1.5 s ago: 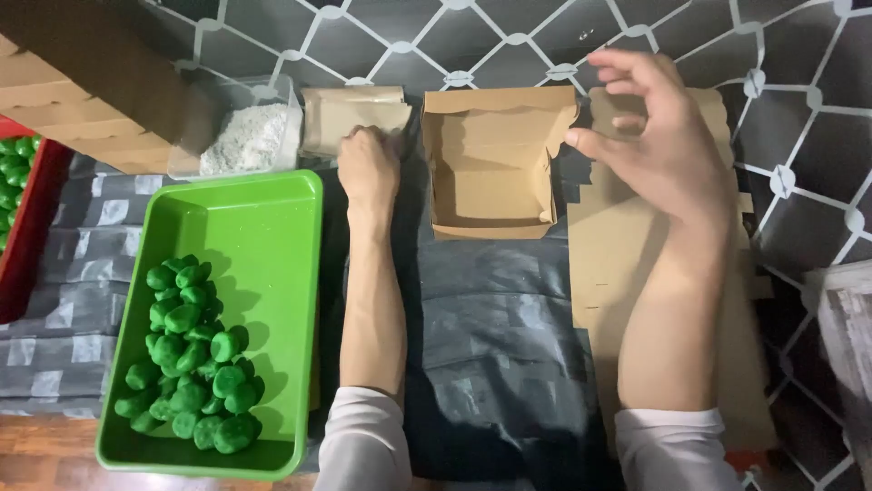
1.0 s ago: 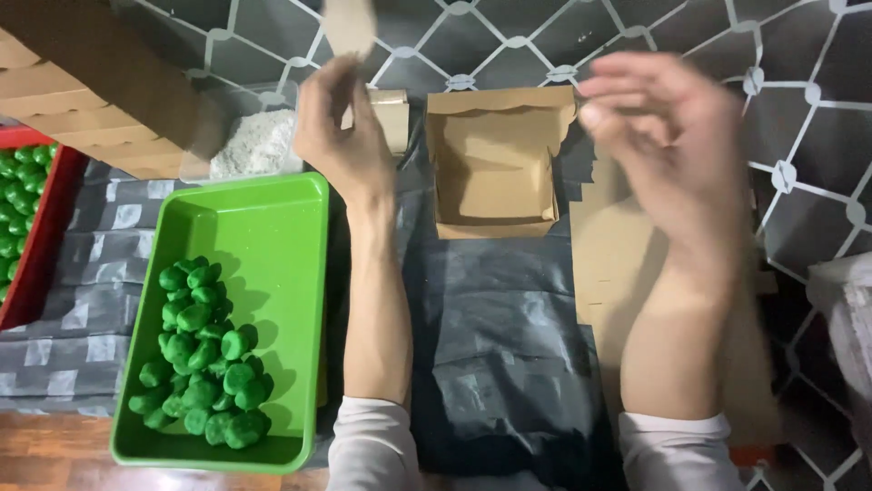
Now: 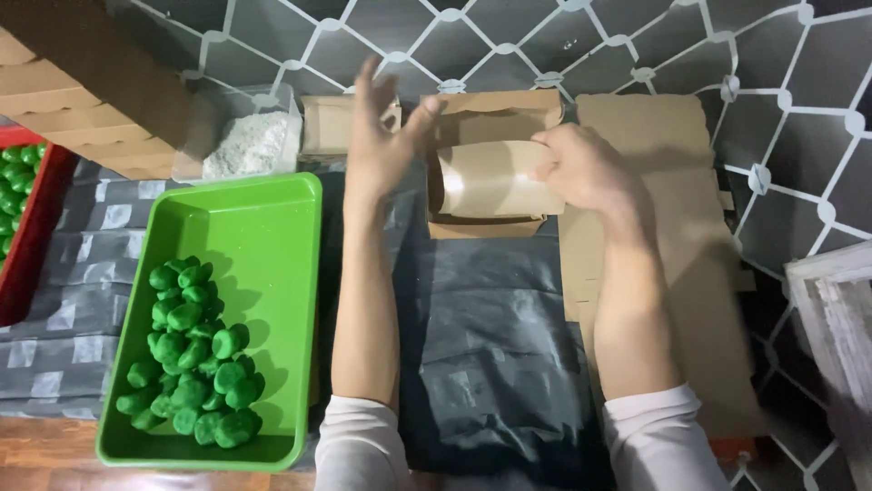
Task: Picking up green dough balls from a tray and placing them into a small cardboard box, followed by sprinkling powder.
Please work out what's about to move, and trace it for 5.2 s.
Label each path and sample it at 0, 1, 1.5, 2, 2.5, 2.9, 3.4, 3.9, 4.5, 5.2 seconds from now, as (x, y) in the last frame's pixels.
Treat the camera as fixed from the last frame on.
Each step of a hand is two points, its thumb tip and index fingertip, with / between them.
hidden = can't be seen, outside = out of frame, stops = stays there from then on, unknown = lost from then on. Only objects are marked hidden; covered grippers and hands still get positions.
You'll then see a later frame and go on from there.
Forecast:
brown paper liner sheet: (496, 179) (484, 187) (478, 202) (470, 201) (471, 203) (475, 203) (483, 206) (485, 208) (482, 209) (467, 209)
left hand: (442, 101)/(374, 55) (431, 117)/(435, 122) (430, 117)/(442, 117) (437, 114)/(445, 117) (440, 119)/(439, 125) (438, 121)/(449, 119) (441, 123)/(448, 121) (449, 126)/(461, 117) (444, 130)/(463, 122) (436, 130)/(456, 120)
right hand: (544, 168)/(537, 141) (551, 139)/(518, 145) (526, 175)/(516, 180) (520, 177)/(511, 182) (533, 177)/(518, 185) (544, 178)/(523, 183) (463, 200)/(453, 185) (466, 196)/(458, 180) (465, 194)/(455, 194) (454, 190)/(445, 193)

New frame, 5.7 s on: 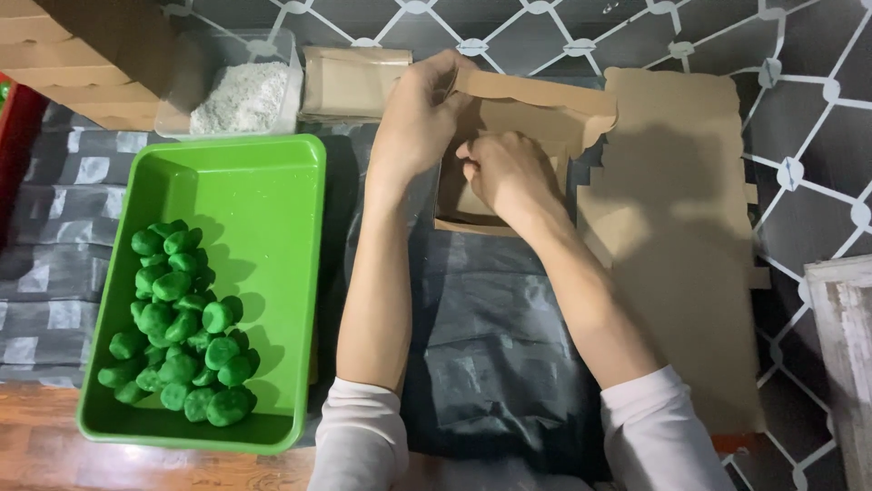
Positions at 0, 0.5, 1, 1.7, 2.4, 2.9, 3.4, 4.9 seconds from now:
brown paper liner sheet: (492, 194) (491, 194) (496, 193) (517, 186) (517, 186) (525, 200) (523, 203) (510, 205)
left hand: (458, 101)/(480, 90) (459, 101)/(481, 90) (466, 104)/(487, 92) (430, 90)/(439, 87) (519, 112)/(528, 92) (538, 163)/(537, 171) (531, 178)/(535, 159) (202, 98)/(187, 127)
right hand: (474, 164)/(462, 160) (488, 154)/(473, 163) (471, 178)/(467, 164) (585, 151)/(574, 149) (627, 138)/(592, 127) (567, 117)/(585, 125) (570, 128)/(575, 107) (606, 114)/(606, 56)

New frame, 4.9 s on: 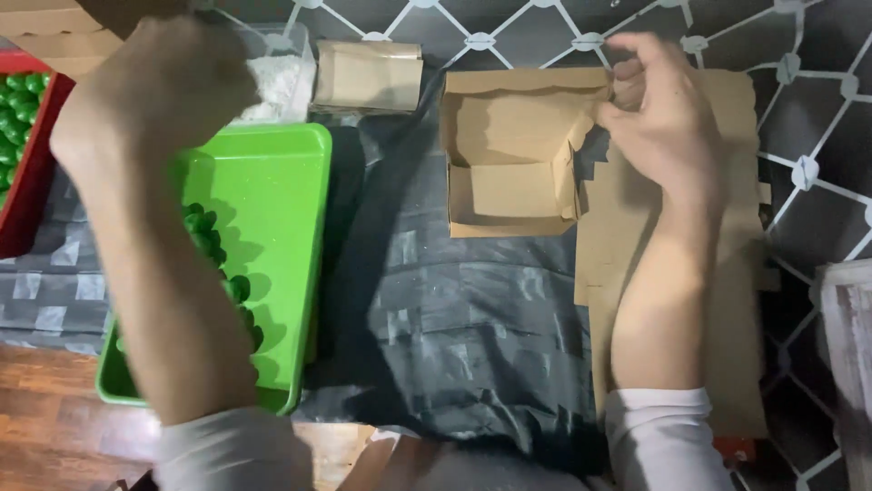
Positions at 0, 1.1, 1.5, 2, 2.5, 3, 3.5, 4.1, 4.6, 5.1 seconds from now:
small brown cardboard box: (518, 154) (518, 154) (518, 154) (524, 158) (528, 158) (530, 156) (528, 159) (529, 157) (523, 160) (524, 172)
brown paper liner sheet: (511, 192) (511, 192) (511, 192) (506, 197) (510, 195) (513, 195) (516, 199) (516, 199) (530, 201) (514, 206)
left hand: (216, 82)/(201, 108) (253, 199)/(256, 195) (458, 193)/(433, 173) (456, 194)/(449, 188) (458, 195)/(451, 187) (459, 192)/(452, 185) (459, 194)/(451, 185) (478, 206)/(484, 213) (491, 209)/(510, 198) (348, 172)/(359, 173)
right hand: (608, 106)/(609, 47) (621, 95)/(622, 89) (496, 170)/(480, 146) (477, 183)/(474, 172) (490, 169)/(486, 171) (508, 193)/(496, 188) (525, 177)/(507, 178) (582, 126)/(659, 31) (575, 123)/(580, 123) (651, 106)/(711, 16)

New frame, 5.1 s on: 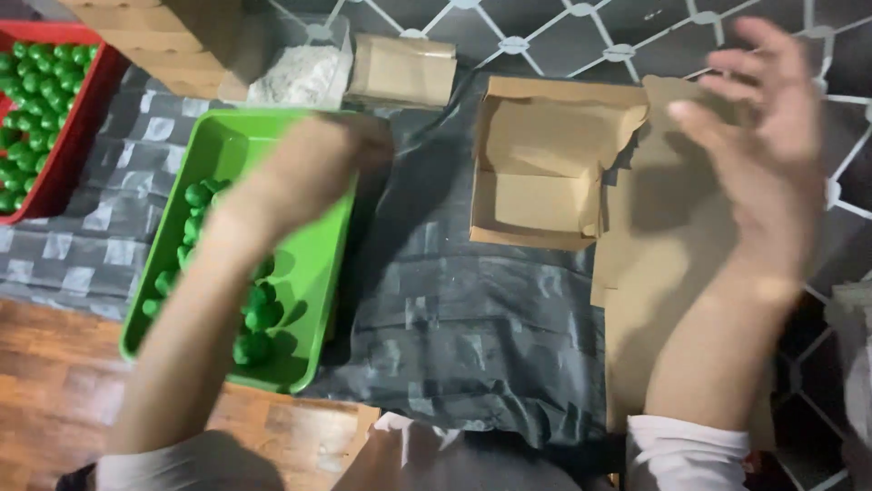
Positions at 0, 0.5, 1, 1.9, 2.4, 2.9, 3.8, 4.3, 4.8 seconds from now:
green dough ball: hidden hidden (432, 185) (501, 181) (496, 184) (493, 183) (505, 192) (599, 157) hidden
left hand: (380, 156)/(390, 160) (227, 236)/(230, 215) (433, 195)/(437, 158) (483, 178)/(476, 165) (472, 185)/(470, 164) (488, 170)/(474, 167) (480, 176)/(471, 165) (477, 167)/(471, 163) (479, 191)/(471, 174)
right hand: (680, 109)/(744, 27) (688, 119)/(741, 38) (527, 203)/(503, 149) (498, 197)/(503, 186) (492, 194)/(507, 200) (509, 181)/(513, 179) (500, 196)/(501, 182) (600, 168)/(589, 141) (584, 192)/(573, 187)

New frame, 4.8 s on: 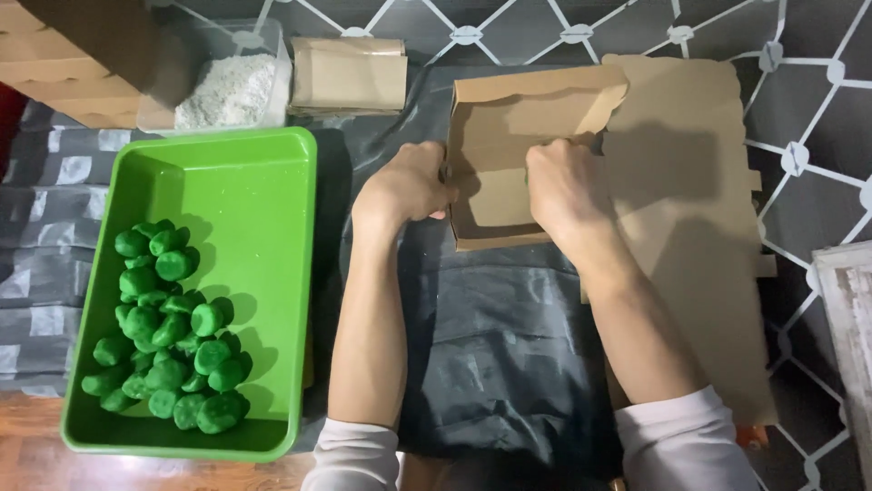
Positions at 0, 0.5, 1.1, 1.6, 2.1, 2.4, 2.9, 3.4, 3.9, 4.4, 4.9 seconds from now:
small brown cardboard box: (527, 158) (529, 156) (529, 152) (526, 154) (525, 154) (528, 149) (531, 152) (533, 157) (531, 160) (504, 174) (526, 170)
green dough ball: (206, 319) (206, 319) (206, 319) (206, 319) (206, 319) (206, 319) (206, 319) (206, 319) (206, 319) (205, 303) (506, 209)
left hand: (449, 201)/(438, 182) (451, 202)/(445, 195) (454, 195)/(445, 188) (451, 193)/(444, 181) (440, 194)/(437, 180) (443, 198)/(441, 185) (440, 185)/(442, 174) (448, 200)/(442, 150) (254, 209)/(172, 164) (203, 314)/(216, 308) (509, 203)/(513, 182)
right hand: (559, 188)/(546, 183) (547, 186)/(536, 192) (551, 185)/(542, 181) (554, 167)/(538, 180) (553, 181)/(537, 173) (557, 181)/(541, 172) (562, 191)/(542, 178) (557, 235)/(556, 220) (531, 247)/(513, 264) (578, 172)/(567, 159) (589, 207)/(576, 191)

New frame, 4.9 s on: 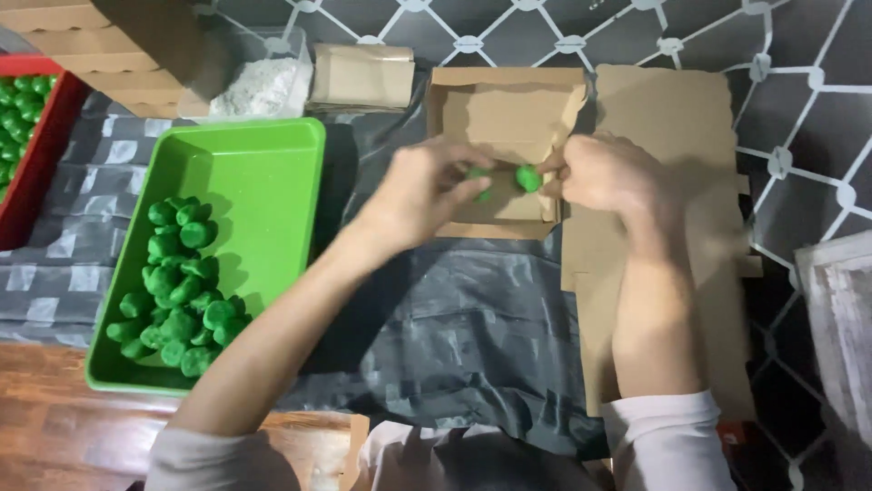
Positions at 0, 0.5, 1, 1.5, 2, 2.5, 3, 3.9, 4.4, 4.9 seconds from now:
green dough ball: (478, 183) (502, 180) (511, 177) (509, 175) stops
green dough ball: hidden hidden hidden hidden hidden (240, 337) (320, 256) (473, 177) hidden hidden
left hand: (485, 181)/(490, 163) (493, 194)/(502, 180) (481, 182)/(487, 170) (493, 184)/(489, 166) (294, 189)/(277, 221) (226, 352)/(255, 332) (293, 271)/(339, 252) (474, 169)/(472, 164) (457, 175)/(464, 172) (459, 181)/(472, 181)
right hand: (558, 189)/(552, 177) (553, 188)/(558, 199) (552, 185)/(558, 181) (549, 180)/(557, 177) (577, 166)/(564, 153) (576, 174)/(579, 171) (580, 172)/(581, 164) (553, 185)/(548, 182) (550, 175)/(546, 182) (557, 196)/(545, 189)

